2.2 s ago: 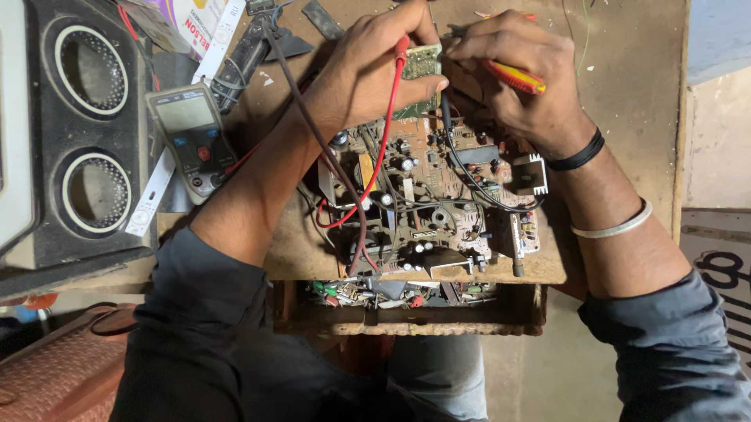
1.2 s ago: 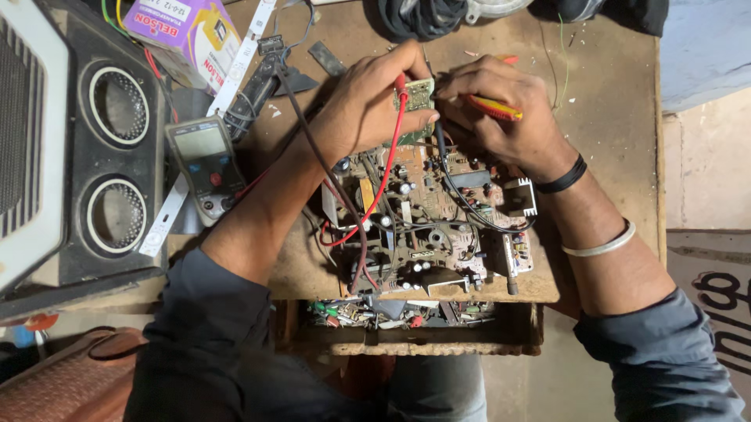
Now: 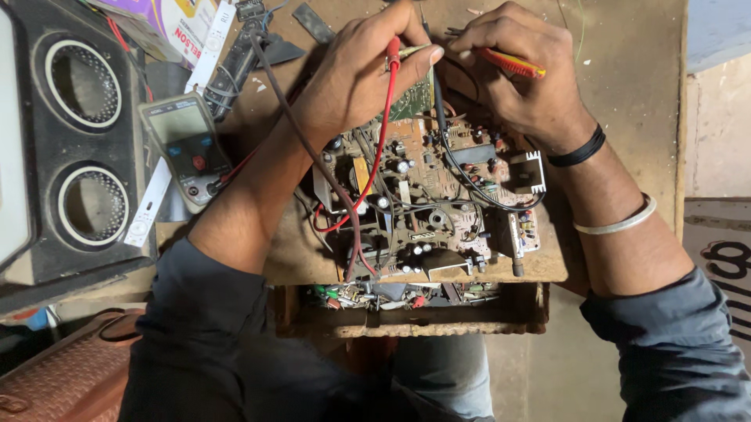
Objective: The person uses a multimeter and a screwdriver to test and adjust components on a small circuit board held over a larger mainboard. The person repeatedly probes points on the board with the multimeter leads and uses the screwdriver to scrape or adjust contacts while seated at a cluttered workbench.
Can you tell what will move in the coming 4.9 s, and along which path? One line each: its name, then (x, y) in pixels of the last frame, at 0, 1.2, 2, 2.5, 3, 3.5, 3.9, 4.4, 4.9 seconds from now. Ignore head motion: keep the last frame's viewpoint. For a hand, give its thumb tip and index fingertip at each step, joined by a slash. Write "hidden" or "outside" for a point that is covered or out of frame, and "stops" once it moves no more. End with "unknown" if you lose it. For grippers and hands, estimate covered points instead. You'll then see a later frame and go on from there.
red and yellow screwdriver: (505, 61) (487, 89) (493, 84) (491, 92) (491, 87) (494, 81) stops
left hand: (434, 62)/(410, 55) (429, 87)/(411, 49) (427, 84)/(410, 52) (436, 97)/(410, 50) stops
right hand: (476, 52)/(466, 50) (444, 79)/(449, 58) (446, 72)/(455, 55) (438, 79)/(443, 64) (439, 73)/(443, 61) (444, 76)/(451, 55) (452, 74)/(447, 57) (443, 77)/(445, 59) (450, 76)/(449, 55)

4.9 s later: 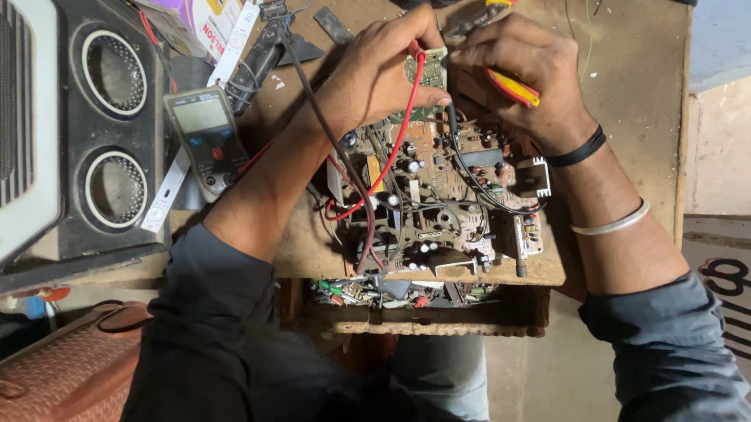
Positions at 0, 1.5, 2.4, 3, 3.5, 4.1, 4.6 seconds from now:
left hand: (448, 105)/(431, 52) (450, 109)/(431, 54) (442, 106)/(430, 50) (441, 106)/(427, 48) (442, 107)/(427, 54) (442, 113)/(421, 56) (447, 37)/(417, 50)

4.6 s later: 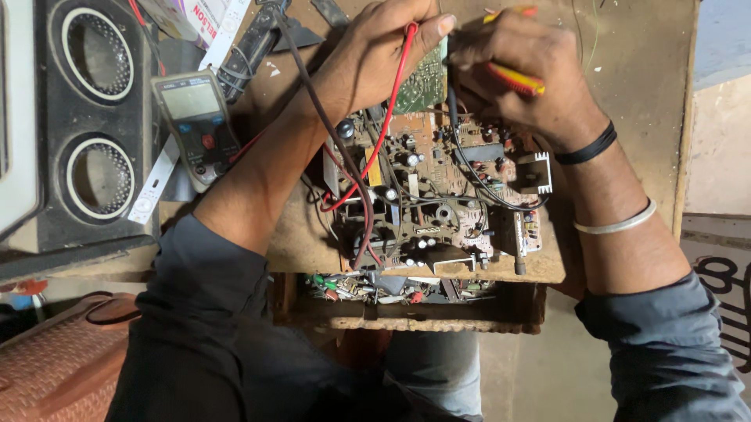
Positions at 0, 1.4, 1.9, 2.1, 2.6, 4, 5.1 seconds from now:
red and yellow screwdriver: (509, 77) (525, 56) (523, 59) (519, 63) (513, 68) (503, 79) (539, 52)
red multimeter probe: (412, 29) (398, 24) (397, 26) (400, 27) (410, 27) (403, 39) (405, 34)
left hand: (447, 23)/(415, 37) (444, 67)/(424, 55) (443, 76)/(420, 58) (443, 78)/(426, 54) (444, 80)/(431, 42) (450, 90)/(430, 50) (449, 82)/(428, 50)
right hand: (476, 66)/(472, 59) (487, 42)/(482, 41) (478, 45)/(478, 46) (480, 48)/(474, 48) (468, 58)/(465, 52) (478, 71)/(471, 60) (504, 28)/(500, 24)

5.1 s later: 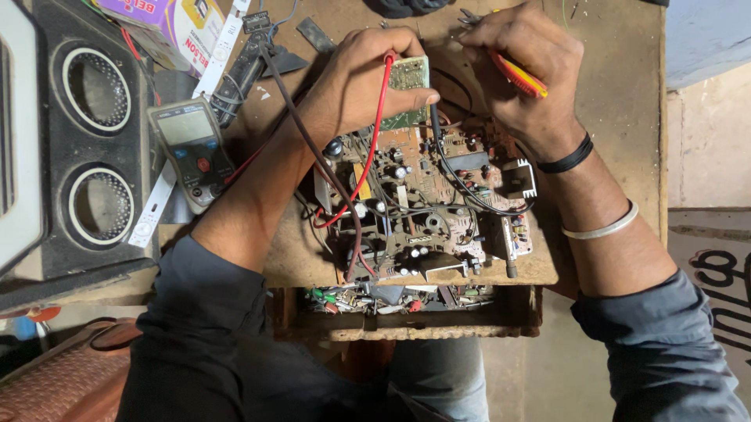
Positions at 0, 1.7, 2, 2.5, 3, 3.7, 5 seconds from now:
red and yellow screwdriver: (513, 71) (545, 50) (511, 74) (491, 90) (487, 98) stops
left hand: (433, 101)/(412, 72) (429, 74)/(402, 72) (414, 65)/(400, 70) (419, 87)/(409, 75) (418, 88)/(404, 71) (416, 89)/(403, 72) (415, 54)/(402, 69)
right hand: (480, 51)/(475, 47) (526, 51)/(516, 40) (512, 68)/(484, 62) (481, 76)/(452, 72) (478, 90)/(455, 87) (484, 90)/(450, 79) (477, 92)/(456, 77)

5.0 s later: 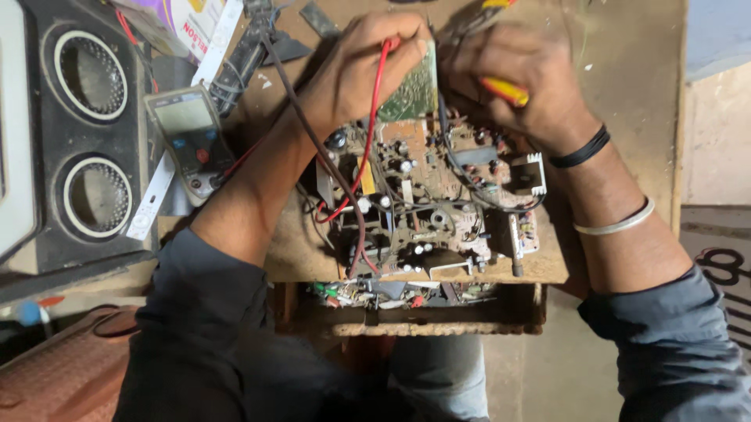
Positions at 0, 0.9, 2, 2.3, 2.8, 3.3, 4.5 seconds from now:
left hand: (428, 42)/(414, 58) (442, 42)/(402, 63) (441, 41)/(409, 65) (440, 44)/(413, 66) (433, 45)/(420, 50) (432, 47)/(435, 47) (439, 40)/(407, 61)

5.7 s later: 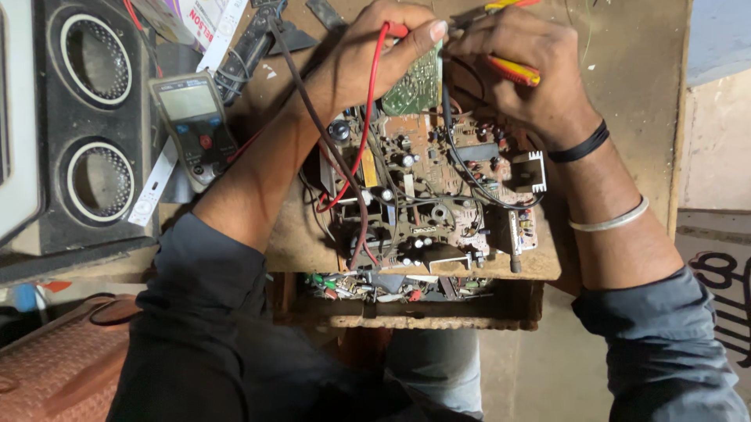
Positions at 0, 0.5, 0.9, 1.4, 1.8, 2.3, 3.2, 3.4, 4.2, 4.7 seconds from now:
red and yellow screwdriver: (508, 68) (502, 79) (505, 72) (503, 73) (504, 75) (505, 77) (505, 77) (504, 78) stops
left hand: (444, 27)/(409, 51) (439, 28)/(399, 56) (442, 28)/(402, 51) (440, 27)/(403, 51) (449, 33)/(430, 50) (447, 46)/(429, 52) (447, 46)/(428, 55) (447, 48)/(429, 56) (446, 52)/(437, 49) (443, 51)/(439, 46)
right hand: (505, 67)/(469, 52) (500, 68)/(473, 59) (494, 69)/(463, 59) (483, 71)/(467, 58) (471, 64)/(466, 57) (468, 67)/(463, 53) (467, 69)/(461, 55) (468, 71)/(461, 55) (471, 79)/(460, 59) (468, 74)/(456, 58)

